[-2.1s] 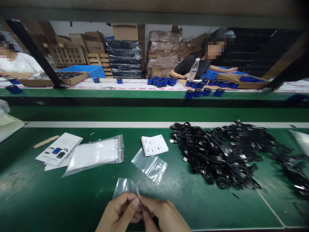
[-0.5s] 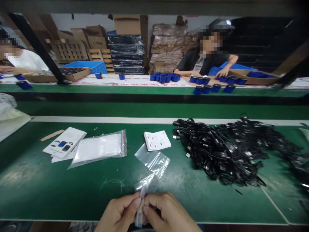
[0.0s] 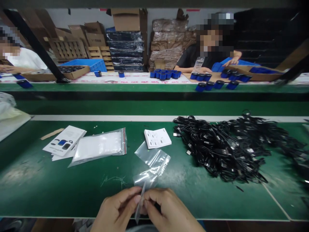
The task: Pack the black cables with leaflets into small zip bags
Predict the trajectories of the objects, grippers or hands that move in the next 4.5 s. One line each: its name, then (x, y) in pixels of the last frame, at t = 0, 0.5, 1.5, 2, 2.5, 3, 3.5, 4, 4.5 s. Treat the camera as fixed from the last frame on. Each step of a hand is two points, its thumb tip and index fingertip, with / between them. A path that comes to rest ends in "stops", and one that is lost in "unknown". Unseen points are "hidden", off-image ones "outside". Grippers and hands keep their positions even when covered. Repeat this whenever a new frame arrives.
small clear zip bag: (143, 190) (143, 190) (146, 184) (148, 183) (145, 184) (141, 191) (138, 184) (134, 184) (131, 181)
left hand: (139, 197)/(143, 192) (142, 193)/(144, 210) (142, 195)/(147, 197) (147, 193)/(154, 196) (154, 197)/(152, 207) (148, 183)/(150, 199) (146, 177)/(143, 197) (144, 181)/(140, 198) (139, 184)/(138, 199)
right hand: (147, 202)/(140, 216) (147, 202)/(135, 210) (146, 204)/(138, 206) (146, 196)/(145, 205) (148, 188)/(153, 204) (148, 194)/(138, 192) (146, 202)/(137, 196) (145, 201)/(135, 187) (144, 199)/(132, 188)

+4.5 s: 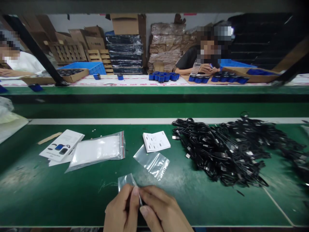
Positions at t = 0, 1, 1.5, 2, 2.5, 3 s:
small clear zip bag: (128, 187) hidden hidden hidden (132, 168) (121, 165)
small folded white leaflet: (157, 141) (157, 141) (152, 143) (156, 147) (162, 141) (141, 163)
right hand: (142, 207)/(130, 195) (147, 140)/(151, 135) (146, 140)/(146, 135) (160, 145)/(163, 155) (156, 147)/(162, 154) (157, 174)/(152, 179)

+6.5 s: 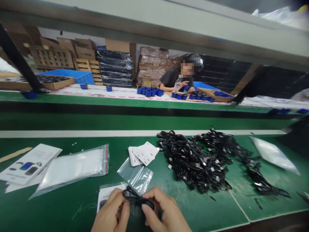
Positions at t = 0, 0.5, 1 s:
small clear zip bag: hidden (110, 200) (116, 190)
small folded white leaflet: hidden (106, 198) (115, 188)
coiled black USB cable: (138, 198) (139, 203) (143, 209)

